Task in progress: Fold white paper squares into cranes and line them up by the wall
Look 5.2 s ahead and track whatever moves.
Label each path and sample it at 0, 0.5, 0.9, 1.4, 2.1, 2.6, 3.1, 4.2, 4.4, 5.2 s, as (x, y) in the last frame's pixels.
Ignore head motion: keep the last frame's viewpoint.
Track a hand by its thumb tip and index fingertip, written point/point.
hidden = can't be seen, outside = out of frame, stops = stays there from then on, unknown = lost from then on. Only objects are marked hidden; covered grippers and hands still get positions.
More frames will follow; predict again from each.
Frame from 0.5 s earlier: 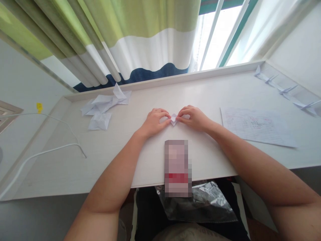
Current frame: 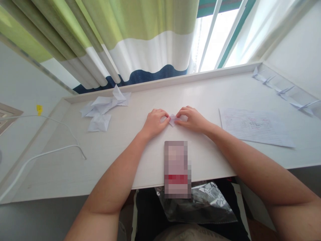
right hand: (175, 121)/(176, 122) (175, 118)/(176, 120) (176, 118)/(174, 117) (178, 118)/(177, 120) (177, 118)/(178, 120) (177, 118)/(173, 115) (183, 120)/(172, 120) (177, 123)/(173, 124) stops

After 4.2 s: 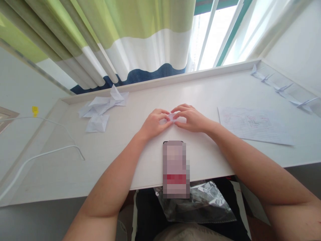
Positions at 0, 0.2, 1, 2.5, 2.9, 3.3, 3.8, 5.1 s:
left hand: (171, 122)/(170, 124) (170, 122)/(169, 124) (169, 122)/(170, 125) (173, 120)/(174, 121) (173, 121)/(174, 122) (174, 123)/(174, 125) (173, 123)/(176, 124) (175, 114)/(173, 121)
right hand: (175, 123)/(172, 124) (174, 122)/(172, 124) (176, 122)/(173, 123) (176, 119)/(175, 121) (178, 120)/(175, 123) (178, 123)/(180, 126) (179, 120)/(179, 124) (176, 114)/(177, 118)

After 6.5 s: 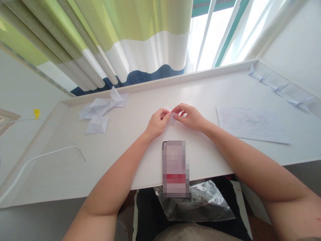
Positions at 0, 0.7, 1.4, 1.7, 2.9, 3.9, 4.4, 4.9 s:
left hand: (171, 114)/(170, 115) (171, 120)/(171, 115) (171, 122)/(170, 122) (168, 121)/(171, 117) (167, 123)/(170, 117) (169, 123)/(171, 124) (169, 124)/(171, 121) (169, 124)/(171, 120)
right hand: (173, 116)/(171, 115) (176, 119)/(171, 117) (176, 119)/(170, 117) (176, 119)/(169, 116) (174, 117)/(171, 118) (173, 120)/(175, 125) (174, 122)/(172, 121) (175, 126)/(170, 122)

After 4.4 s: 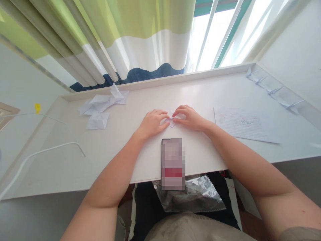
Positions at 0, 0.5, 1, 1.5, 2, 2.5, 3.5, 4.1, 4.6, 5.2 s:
partly folded white paper crane: (172, 121) (172, 121) (172, 122) (172, 119) (171, 119) (171, 119) (170, 114) (172, 114) (173, 114) (175, 116)
left hand: (168, 123)/(170, 120) (168, 123)/(171, 119) (168, 125)/(171, 123) (168, 120)/(169, 123) (169, 118)/(169, 120) (169, 120)/(171, 118) (168, 117)/(169, 111) (169, 116)/(174, 113) (169, 118)/(175, 114) (174, 118)/(175, 116)
right hand: (173, 121)/(171, 120) (174, 125)/(170, 121) (175, 125)/(171, 121) (175, 125)/(173, 124) (173, 121)/(174, 124) (173, 120)/(171, 120) (174, 116)/(170, 114) (175, 114)/(173, 113) stops

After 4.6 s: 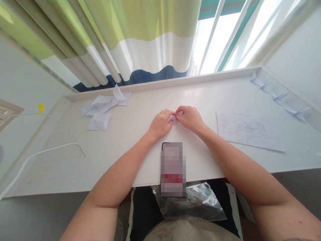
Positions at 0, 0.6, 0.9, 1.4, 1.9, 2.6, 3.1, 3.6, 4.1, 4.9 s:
partly folded white paper crane: (175, 116) (176, 118) (178, 118) (177, 118) (178, 118) (178, 118) (182, 117) (183, 116) (182, 114) (172, 119)
left hand: (170, 120)/(176, 116) (175, 120)/(176, 119) (175, 122)/(177, 121) (175, 121)/(175, 123) (174, 120)/(175, 123) (174, 122)/(178, 121) (175, 127)/(181, 123) (175, 127)/(183, 120) (176, 128)/(181, 120) (168, 123)/(171, 122)
right hand: (178, 116)/(174, 116) (178, 115)/(176, 114) (187, 116)/(176, 117) (179, 120)/(178, 122) (181, 114)/(182, 117) (178, 114)/(178, 114) (182, 111)/(182, 109) (184, 108)/(184, 108) (184, 107)/(180, 109) (175, 117)/(171, 119)

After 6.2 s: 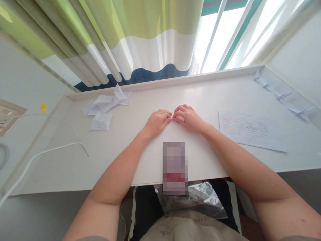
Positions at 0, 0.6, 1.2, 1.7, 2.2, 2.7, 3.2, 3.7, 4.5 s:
right hand: (173, 119)/(172, 122) (172, 119)/(174, 121) (172, 117)/(169, 115) (172, 118)/(171, 120) (172, 117)/(173, 120) (177, 119)/(174, 120) (177, 119)/(173, 119) (175, 114)/(172, 116) (172, 119)/(168, 118)

